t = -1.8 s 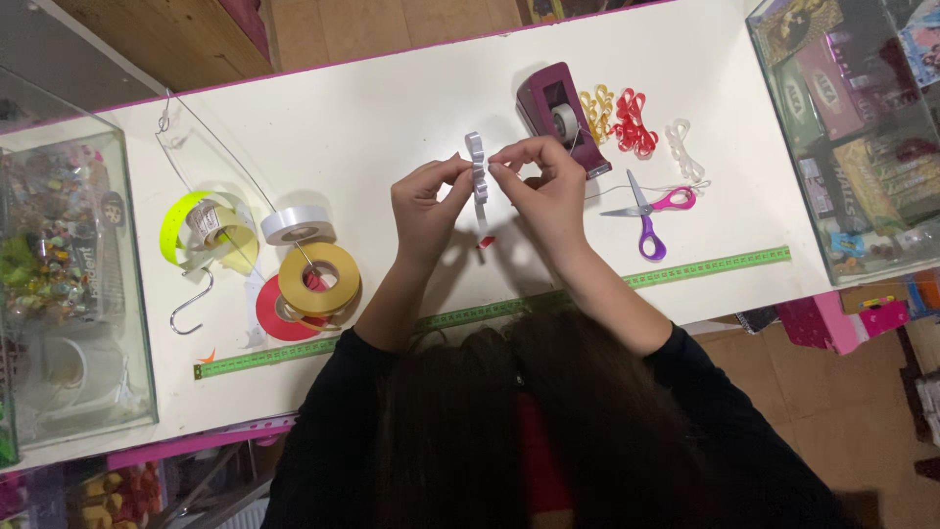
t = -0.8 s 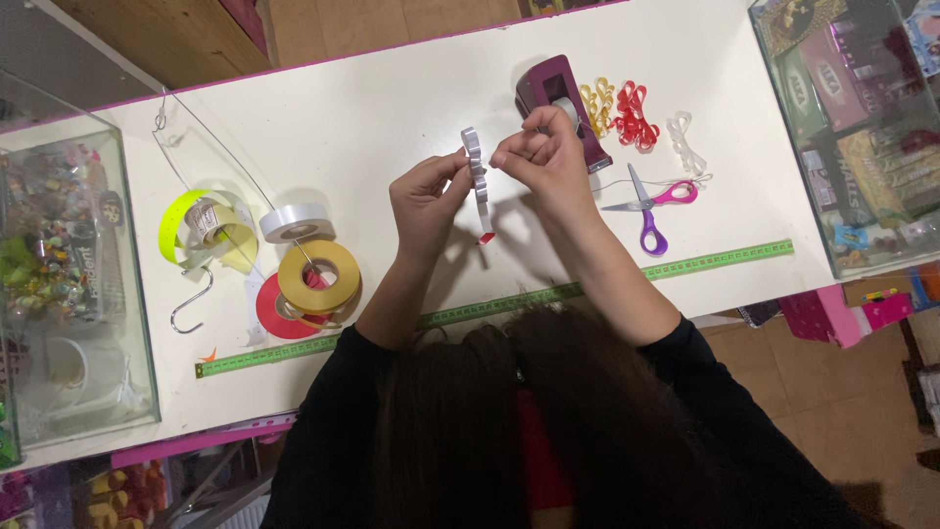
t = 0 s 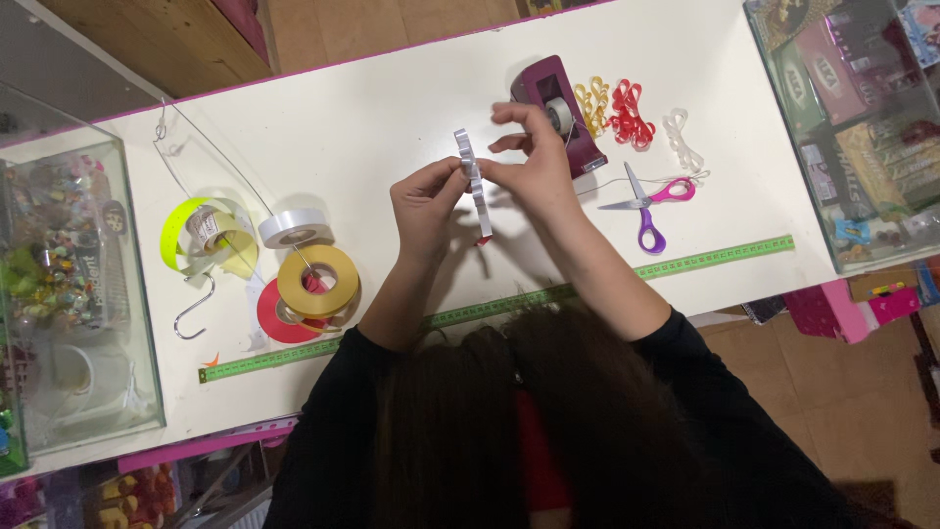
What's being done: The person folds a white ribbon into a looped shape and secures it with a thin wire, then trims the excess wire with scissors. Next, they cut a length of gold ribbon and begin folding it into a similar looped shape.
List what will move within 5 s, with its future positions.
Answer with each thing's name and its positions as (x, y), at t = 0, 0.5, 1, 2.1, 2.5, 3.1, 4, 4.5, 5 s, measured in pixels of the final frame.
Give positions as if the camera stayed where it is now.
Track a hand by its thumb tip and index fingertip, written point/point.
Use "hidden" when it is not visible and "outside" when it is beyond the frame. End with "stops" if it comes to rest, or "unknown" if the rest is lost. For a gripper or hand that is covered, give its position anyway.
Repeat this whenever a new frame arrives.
left hand: (470, 169)/(471, 163) (462, 166)/(460, 160) (466, 175)/(470, 167) (451, 158)/(455, 155) (471, 180)/(468, 176) (469, 187)/(462, 180) (462, 183)/(465, 175) stops
right hand: (474, 162)/(497, 118) (467, 169)/(491, 138) (478, 173)/(496, 149) (476, 175)/(507, 153) (474, 178)/(507, 156) (474, 182)/(507, 160) (470, 181)/(502, 171) (469, 186)/(487, 169) (469, 188)/(482, 169)

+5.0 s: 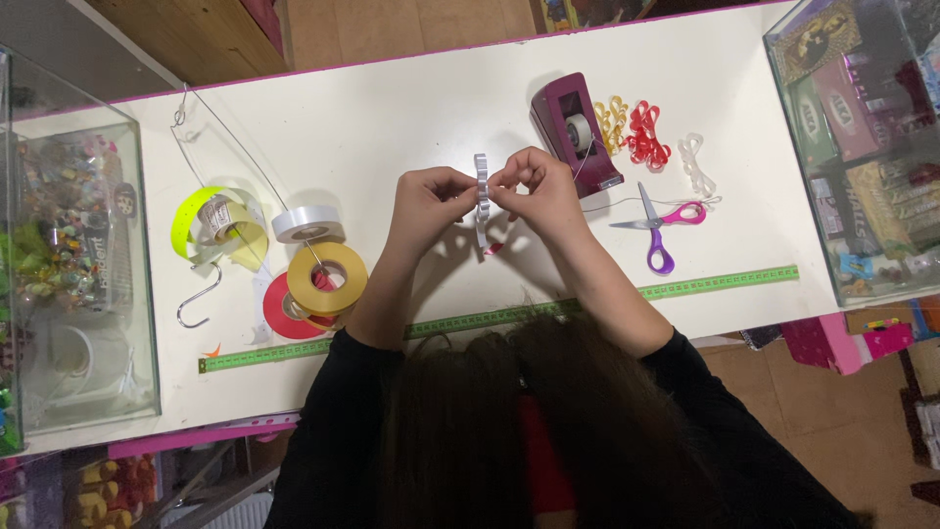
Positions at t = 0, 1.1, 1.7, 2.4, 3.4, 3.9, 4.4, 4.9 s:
white looped ribbon bow: (482, 191) (517, 163) (516, 175) (499, 179) (494, 170) (470, 155) (469, 155) (481, 161)
pink and purple scissors: (655, 223) (655, 223) (655, 223) (655, 223) (673, 225) (511, 244) (511, 241) (514, 232)
thin wire: (614, 203) (614, 203) (614, 203) (614, 203) (600, 206) (555, 198) stops
left hand: (479, 192)/(480, 183) (495, 206)/(498, 194) (506, 208)/(511, 191) (502, 201)/(500, 166) (489, 178)/(494, 160) (476, 165)/(471, 155) (472, 167)/(465, 157) (484, 172)/(481, 162)
right hand: (487, 196)/(501, 179) (519, 166)/(549, 167) (521, 174)/(536, 180) (567, 171)/(579, 165) (671, 257)/(667, 221) (502, 277)/(500, 249) (505, 268)/(504, 245) (507, 261)/(505, 240)

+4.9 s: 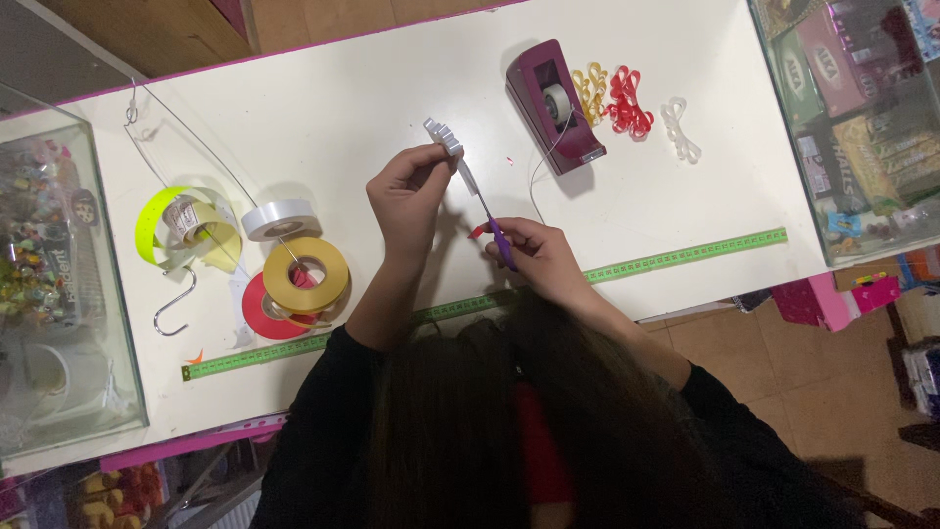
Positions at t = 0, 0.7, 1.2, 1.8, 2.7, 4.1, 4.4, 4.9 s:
white looped ribbon bow: (451, 147) (447, 145) (454, 147) (466, 151) (433, 139) (441, 145) (443, 145) (456, 152)
left hand: (455, 159)/(451, 149) (452, 157)/(449, 146) (459, 160)/(454, 148) (459, 169)/(462, 154) (436, 156)/(429, 140) (441, 158)/(440, 147) (435, 165)/(443, 149) (443, 171)/(455, 154)

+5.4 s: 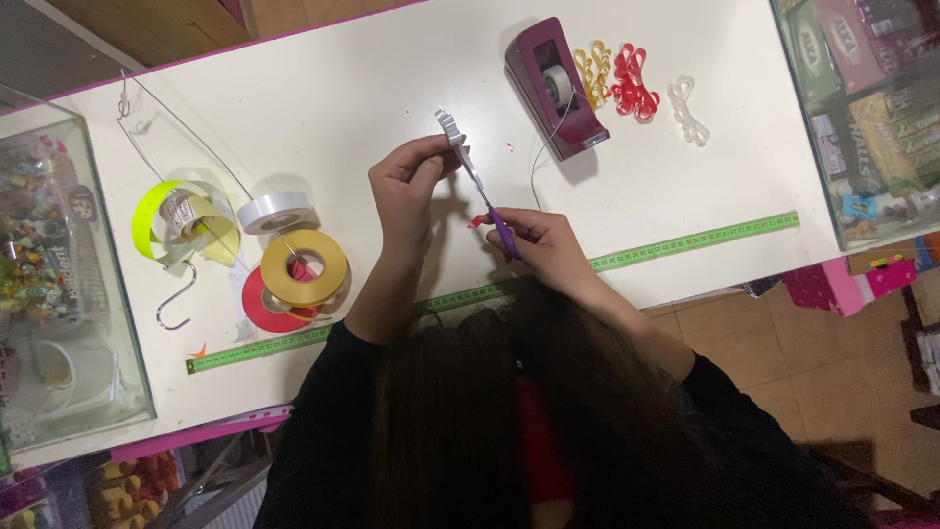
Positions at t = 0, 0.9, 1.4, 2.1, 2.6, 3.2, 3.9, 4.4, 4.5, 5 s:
white looped ribbon bow: (452, 137) (459, 136) (460, 138) (459, 139) (427, 139) (452, 152) stops
pink and purple scissors: (493, 210) (495, 210) (495, 210) (494, 211) (506, 218) (488, 161) (485, 139) (485, 140) (488, 146) (507, 143)
thin wire: (532, 169) (532, 169) (531, 170) (530, 170) (532, 172) (471, 91) (465, 88) (463, 99) stops
left hand: (440, 161)/(451, 142) (447, 153)/(458, 135) (444, 175)/(461, 141) (442, 171)/(460, 141) (429, 138)/(425, 131) (450, 159)/(452, 146) (446, 149)/(443, 148) (456, 155)/(456, 147) (445, 154)/(454, 150) (431, 141)/(448, 136)
right hand: (487, 235)/(482, 216) (489, 229)/(484, 215) (489, 235)/(485, 217) (489, 237)/(484, 219) (494, 246)/(488, 219) (496, 202)/(492, 122) (472, 151)/(481, 122) (467, 164)/(492, 128) (472, 163)/(495, 125) (470, 160)/(497, 145)

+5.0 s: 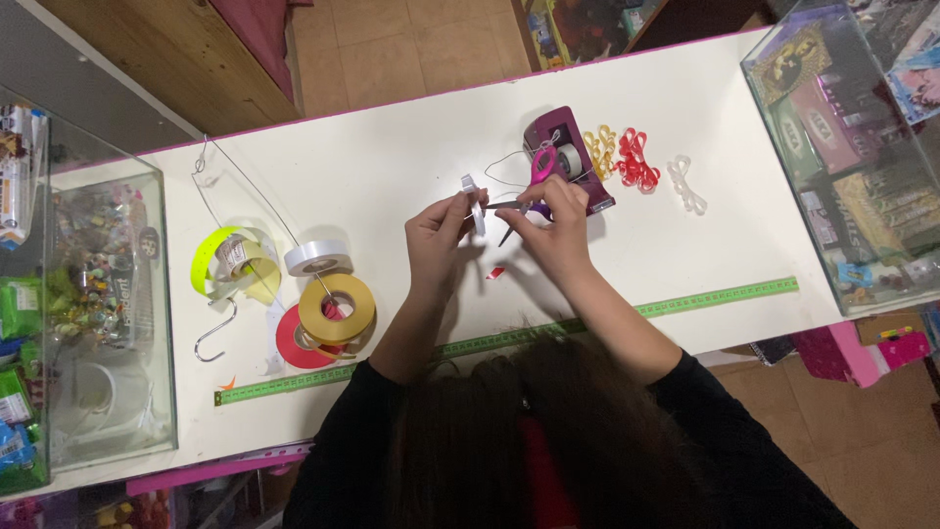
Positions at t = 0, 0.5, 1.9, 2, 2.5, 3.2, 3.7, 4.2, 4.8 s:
white looped ribbon bow: (474, 203) (481, 212) (485, 223) (484, 222) (484, 221) (473, 220) (447, 204) (467, 219) (481, 222)
pink and purple scissors: (529, 198) (514, 203) (508, 229) (504, 224) (508, 216) (507, 223) (515, 217) stops
thin wire: (492, 166) (500, 187) hidden hidden (491, 186) (488, 190) (501, 203) (495, 205) (487, 191)
left hand: (464, 194)/(477, 192) (463, 198)/(481, 203) (485, 236)/(495, 235) (486, 235)/(491, 234) (486, 234)/(489, 234) (480, 220)/(480, 221) (455, 205)/(460, 207) (474, 220)/(480, 221) (483, 232)/(483, 232)
right hand: (496, 212)/(520, 200) (496, 208)/(507, 213) (495, 217)/(513, 237) (498, 217)/(515, 236) (490, 227)/(507, 233) (482, 239)/(496, 237) (488, 244)/(504, 234) (492, 214)/(507, 223) (489, 222)/(504, 230)

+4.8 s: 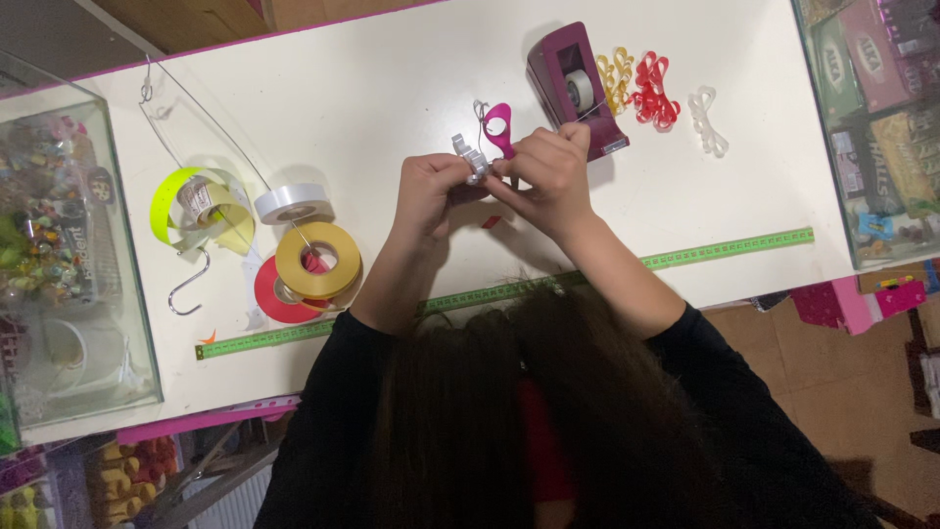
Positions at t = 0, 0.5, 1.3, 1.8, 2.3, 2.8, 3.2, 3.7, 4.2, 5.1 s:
white looped ribbon bow: (473, 162) (464, 159) (424, 138) (468, 153) (488, 158) (514, 137) (562, 108) (701, 130) (710, 112) (708, 118)
pink and purple scissors: (505, 153) (502, 157) (511, 188) (528, 203) stops
thin wire: (480, 125) (478, 128) (478, 178) (492, 170) (494, 168) stops
left hand: (475, 173)/(475, 173) (470, 159)/(471, 157) (437, 139)/(439, 140) (480, 169)/(476, 157) (494, 178)/(491, 166) (517, 200)/(512, 184) (537, 226)/(536, 207) (539, 218)/(542, 209) (531, 220)/(537, 210) (531, 218)/(537, 208)
right hand: (482, 164)/(500, 173) (473, 178)/(494, 177) (501, 220)/(508, 206) (510, 164)/(513, 162) (491, 161)/(506, 124) (517, 130)/(549, 122) (566, 108)/(605, 101) (702, 137)/(731, 116) (715, 119)/(736, 90) (730, 116)/(760, 98)

